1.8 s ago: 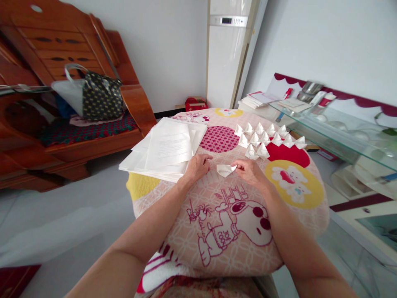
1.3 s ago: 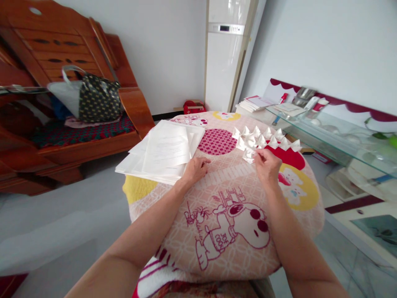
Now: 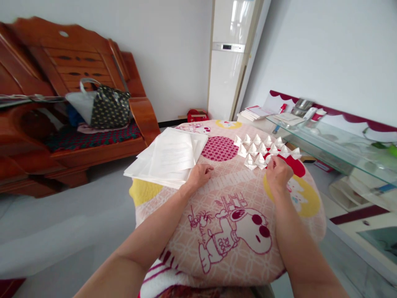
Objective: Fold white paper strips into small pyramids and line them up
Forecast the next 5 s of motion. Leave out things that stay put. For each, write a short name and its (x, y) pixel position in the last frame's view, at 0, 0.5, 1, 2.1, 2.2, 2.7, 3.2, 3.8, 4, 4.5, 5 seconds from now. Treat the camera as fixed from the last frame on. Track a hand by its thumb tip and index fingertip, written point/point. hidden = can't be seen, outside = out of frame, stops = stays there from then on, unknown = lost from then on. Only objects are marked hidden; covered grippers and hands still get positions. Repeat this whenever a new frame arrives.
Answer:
left hand: (209, 171)/(213, 170) (197, 165)/(201, 159) (189, 169)/(190, 161) (184, 162)/(185, 164) (185, 163)/(185, 164) (189, 170)/(190, 164) (190, 170)/(192, 164) (190, 169)/(192, 165) (189, 169)/(191, 165) (187, 167)/(191, 165) (187, 165)/(190, 165)
right hand: (270, 161)/(267, 159) (225, 179)/(220, 178) (228, 179)/(222, 178) stops

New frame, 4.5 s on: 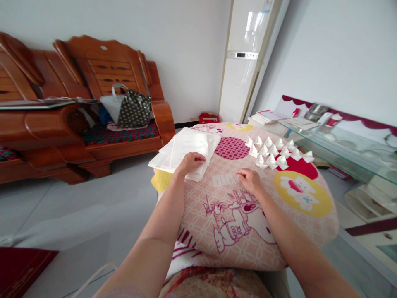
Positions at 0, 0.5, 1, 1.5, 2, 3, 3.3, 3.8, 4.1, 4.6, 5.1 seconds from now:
white printed paper sheet: (192, 150) (192, 149) (207, 154) (222, 163) (233, 162) (237, 174) (236, 175) (234, 173) stops
left hand: (202, 162)/(205, 161) (202, 160)/(205, 161) (222, 164)/(218, 166) (229, 162)/(227, 167) (223, 162)/(224, 163) (225, 174)/(223, 174) (220, 172)/(217, 175) (218, 170)/(215, 154) (217, 169)/(213, 153) (217, 168)/(212, 153) (217, 167)/(215, 158)
right hand: (240, 175)/(235, 176) (240, 176)/(235, 176) (240, 173)/(236, 172) (240, 169)/(239, 174) (251, 163)/(251, 170) (253, 179)/(256, 181) (252, 179)/(255, 182) (252, 173)/(250, 175) (251, 173)/(247, 169) stops

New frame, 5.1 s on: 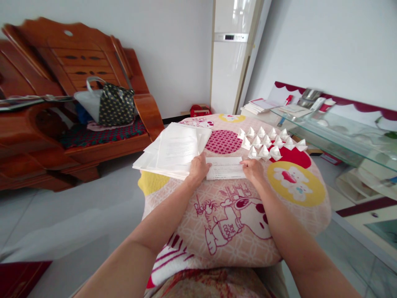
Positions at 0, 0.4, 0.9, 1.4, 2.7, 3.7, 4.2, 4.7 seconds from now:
left hand: (209, 164)/(205, 154) (208, 163)/(206, 155) (208, 163)/(206, 155) (209, 164)/(208, 159) (224, 176)/(231, 169) (225, 178)/(230, 169) (225, 178)/(230, 169) (226, 180)/(228, 165)
right hand: (245, 166)/(240, 163) (246, 166)/(241, 163) (245, 166)/(241, 163) (245, 166)/(241, 163) (247, 165)/(243, 164) (236, 180)/(234, 181) (250, 174)/(249, 175) (235, 177)/(234, 178)

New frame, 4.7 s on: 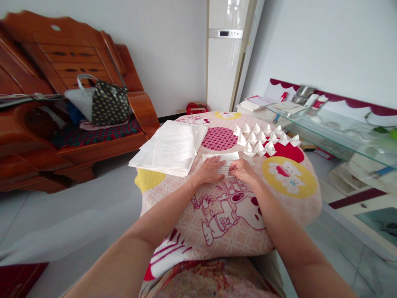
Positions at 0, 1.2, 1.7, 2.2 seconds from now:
white printed paper sheet: (222, 164) (223, 165) (224, 161) (232, 146)
left hand: (223, 176)/(224, 161) (203, 160)/(210, 153) (207, 153)/(207, 144) (216, 155)/(215, 154)
right hand: (231, 173)/(231, 174) (241, 162)/(238, 164) (243, 159)/(243, 161) (251, 154)/(253, 156)

